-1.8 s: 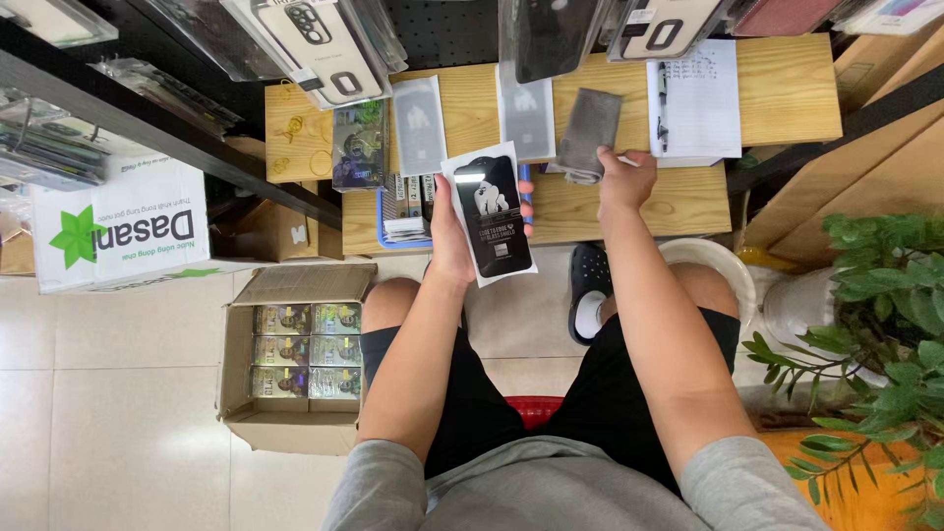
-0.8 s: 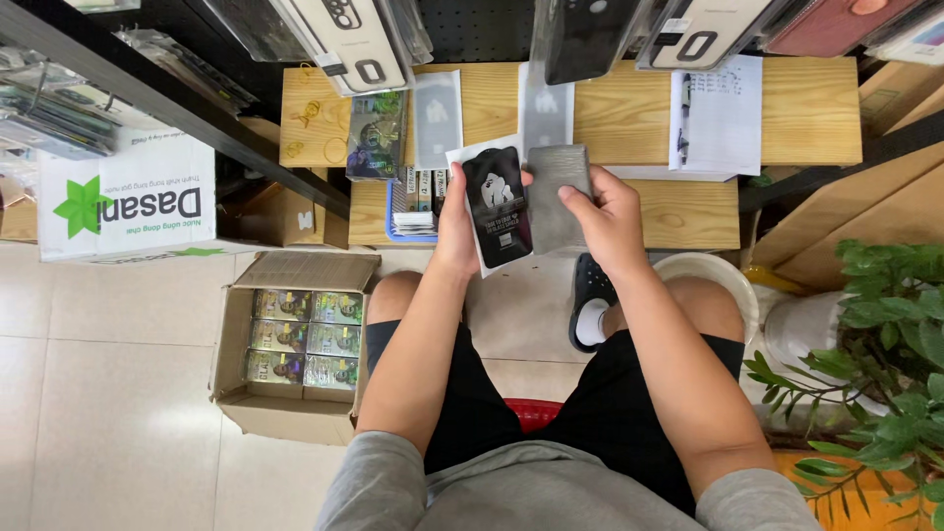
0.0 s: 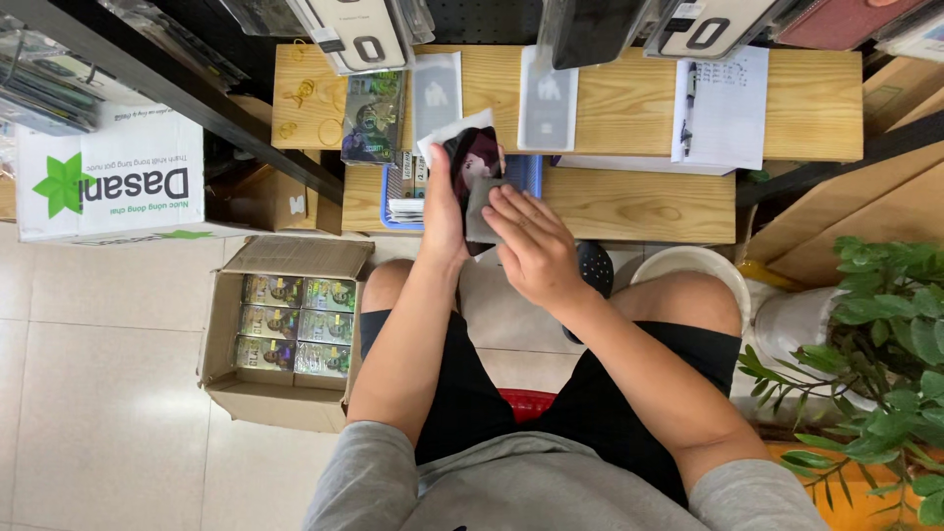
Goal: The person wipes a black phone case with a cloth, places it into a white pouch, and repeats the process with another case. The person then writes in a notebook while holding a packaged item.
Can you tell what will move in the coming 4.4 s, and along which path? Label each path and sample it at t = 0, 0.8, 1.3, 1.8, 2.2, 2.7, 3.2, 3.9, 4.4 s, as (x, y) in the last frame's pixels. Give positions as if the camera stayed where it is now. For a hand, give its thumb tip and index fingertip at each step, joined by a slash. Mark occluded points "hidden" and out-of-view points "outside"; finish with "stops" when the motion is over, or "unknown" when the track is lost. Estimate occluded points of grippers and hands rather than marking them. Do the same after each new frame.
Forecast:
black screen protector with gorilla print: (476, 180) (503, 200) (517, 211) (479, 191) (529, 217) (533, 220) (524, 230) (498, 191) (513, 210)
white translucent pouch: (450, 148) (487, 150) (498, 160) (450, 148) (515, 173) (513, 179) (504, 184) (474, 167) (498, 180)
gray cleaning cloth: (488, 209) (539, 204) (553, 181) (514, 222) (562, 169) (569, 167) (543, 186) (518, 236) (602, 172)
left hand: (438, 136)/(486, 134) (478, 148)/(518, 146) (491, 157)/(522, 164) (440, 137)/(462, 137) (531, 170)/(555, 174) (531, 168)/(540, 179) (513, 184)/(545, 187) (460, 149)/(523, 146) (481, 156)/(543, 161)
right hand: (504, 227)/(481, 210) (535, 184)/(555, 192) (545, 167)/(570, 180) (511, 197)/(527, 202) (564, 158)/(577, 167) (565, 157)/(588, 162) (536, 180)/(562, 179) (500, 232)/(532, 213) (610, 154)/(624, 144)

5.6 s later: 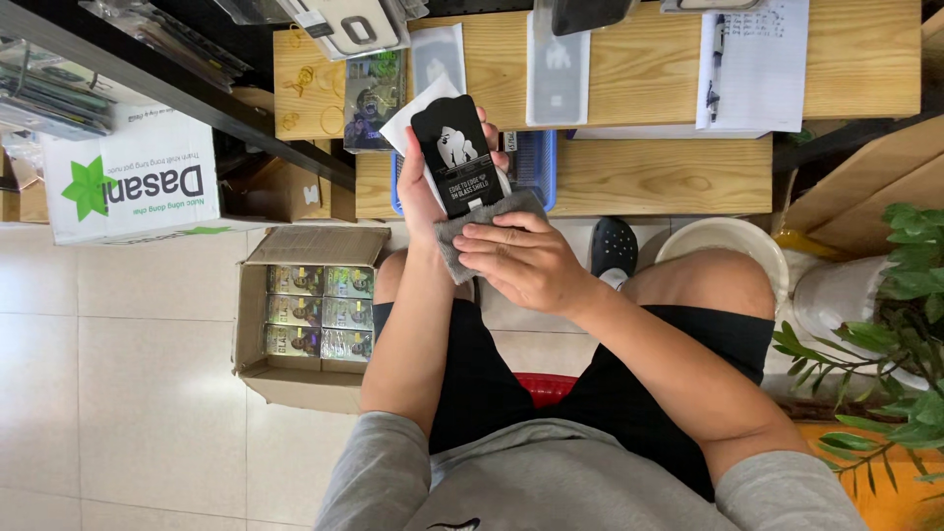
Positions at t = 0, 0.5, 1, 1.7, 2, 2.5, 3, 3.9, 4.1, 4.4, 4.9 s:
black screen protector with gorilla print: (462, 159) (465, 167) (512, 183) (512, 188) (533, 194) (466, 162) (542, 199) (524, 184) (505, 182) (468, 171) (469, 177)
white translucent pouch: (428, 130) (443, 141) (490, 161) (488, 150) (513, 148) (425, 128) (520, 158) (494, 153) (476, 143) (437, 135) (446, 152)
gray cleaning cloth: (484, 232) (574, 189) (594, 157) (573, 190) (580, 172) (516, 207) (582, 149) (518, 202) (494, 229) (472, 269) (607, 173)
left hand: (408, 129)/(464, 106) (404, 122)/(482, 107) (473, 134)/(538, 127) (486, 132)/(539, 127) (516, 148)/(533, 138) (412, 130)/(463, 116) (543, 141)/(541, 151) (497, 151)/(543, 145) (468, 146)/(530, 141) (414, 127)/(486, 109) (419, 132)/(487, 117)
right hand: (475, 264)/(459, 263) (609, 167)/(611, 156) (618, 160)/(629, 157) (548, 185)/(563, 160) (576, 149)/(598, 146) (510, 199)/(538, 202) (581, 134)/(601, 137) (509, 201)/(534, 194) (502, 217)/(506, 220) (484, 260)/(481, 258) (626, 139)/(629, 135)

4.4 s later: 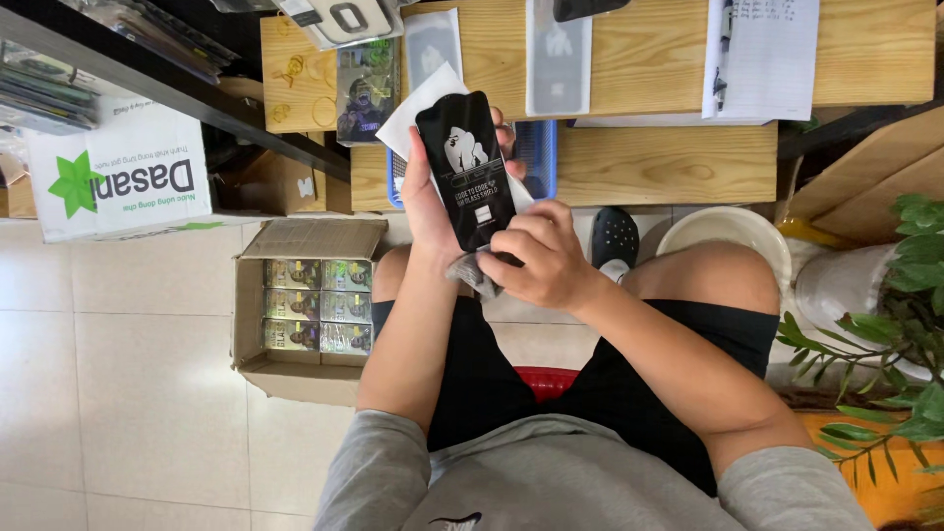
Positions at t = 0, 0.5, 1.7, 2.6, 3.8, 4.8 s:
black screen protector with gorilla print: (468, 170) (469, 176) (471, 156) (484, 176) (501, 191) (495, 179)
white translucent pouch: (435, 133) (444, 151) (433, 123) (460, 150) (472, 159) (468, 156)
gray cleaning cloth: (474, 273) (610, 169) (487, 220) (675, 89) (658, 82) (658, 82)
left hand: (410, 125)/(485, 104) (416, 130)/(487, 113) (423, 122)/(482, 106) (431, 129)/(520, 130) (454, 144)/(530, 132) (446, 124)/(519, 116)
right hand: (485, 263)/(482, 260) (632, 133)/(635, 128) (480, 250)/(464, 243) (682, 78)/(701, 47) (587, 106)/(585, 97) (563, 127)/(554, 118)

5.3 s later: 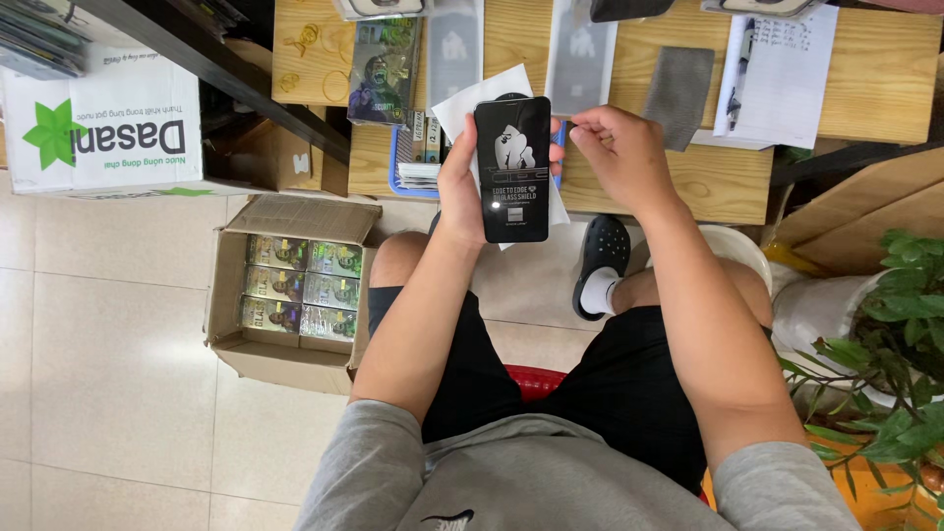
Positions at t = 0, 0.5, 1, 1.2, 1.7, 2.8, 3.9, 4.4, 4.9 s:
black screen protector with gorilla print: (513, 168) (510, 165) (510, 165) (513, 167) (547, 197) (572, 217) (669, 123) (641, 125) (602, 144)
white translucent pouch: (490, 140) (486, 140) (486, 138) (490, 140) (533, 145) (549, 168) (575, 219) (584, 239) (587, 221)
left hand: (469, 109)/(553, 110) (462, 103)/(550, 107) (465, 107)/(546, 107) (469, 109)/(549, 110) (530, 129)/(584, 137) (577, 151)/(604, 167) (598, 197)/(587, 208) (605, 193)/(607, 207) (579, 150)/(601, 166)
right hand: (576, 131)/(570, 122) (576, 135)/(570, 129) (573, 139)/(575, 135) (576, 132)/(586, 132) (613, 153)/(597, 115) (628, 233)/(574, 150) (751, 66)/(676, 46) (713, 74)/(657, 41) (653, 113)/(614, 80)

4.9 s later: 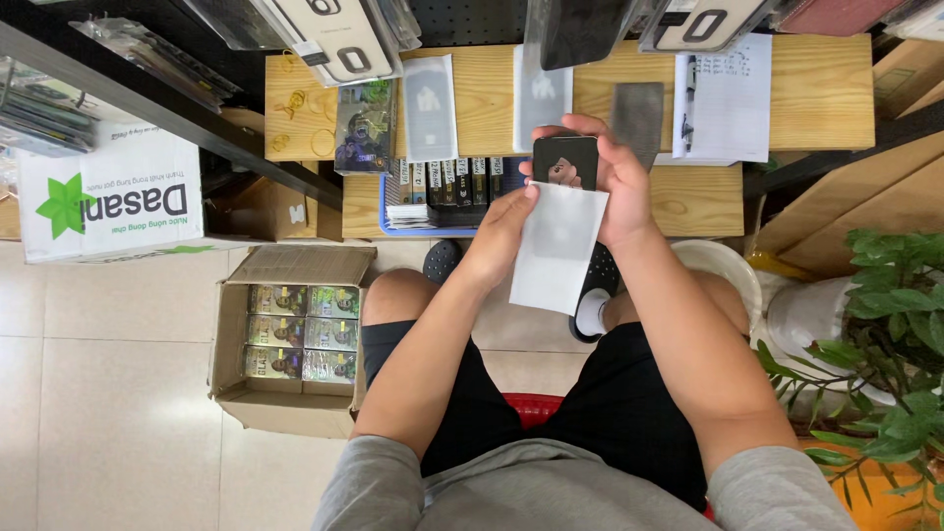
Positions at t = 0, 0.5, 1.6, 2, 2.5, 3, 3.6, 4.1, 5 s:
black screen protector with gorilla print: (563, 177) (544, 217) hidden hidden hidden hidden hidden hidden hidden
white translucent pouch: (558, 248) (543, 227) (512, 176) (491, 163) (492, 167) (486, 137) (499, 131) (525, 159) (519, 157)
left hand: (542, 185)/(565, 197) (508, 169)/(535, 187) (497, 166)/(498, 156) (472, 154)/(474, 147) (463, 149)/(471, 146) (451, 150)/(461, 144) (458, 157)/(463, 152) (500, 172)/(475, 167) (488, 156)/(479, 164)
right hand: (605, 146)/(567, 121) (582, 155)/(552, 160) (544, 167)/(542, 166) (536, 197)/(530, 195) (526, 216)/(523, 197) (529, 182)/(528, 176) (539, 160)/(541, 151) (527, 166)/(568, 147) (550, 158)/(570, 148)

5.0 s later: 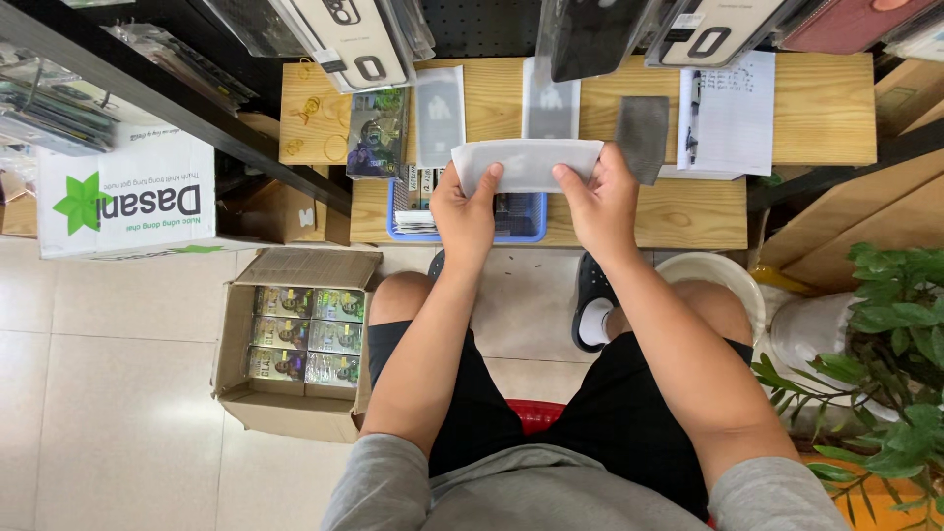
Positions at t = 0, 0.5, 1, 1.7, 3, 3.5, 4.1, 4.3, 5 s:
white translucent pouch: (527, 165) (508, 163) (535, 167) (526, 166) (549, 115) stops
white pouch with screen protector inside: (440, 114) (440, 114) (440, 114) (440, 114) (440, 114) (440, 114) (440, 129) (472, 154) (515, 271)
left hand: (497, 163)/(487, 170) (482, 162)/(435, 133) (521, 179)/(489, 171) (505, 167)/(494, 167) (498, 175)/(491, 160) (499, 176)/(490, 163) (443, 162)/(439, 175) (474, 178)/(468, 184) (505, 215)/(528, 214)
right hand: (557, 166)/(576, 158) (537, 189)/(543, 146) (550, 164)/(565, 158) (548, 167)/(561, 158) (549, 163)/(545, 140) (552, 160)/(546, 135) (551, 178)/(555, 162) (546, 203)/(544, 186) (525, 262)/(518, 278)

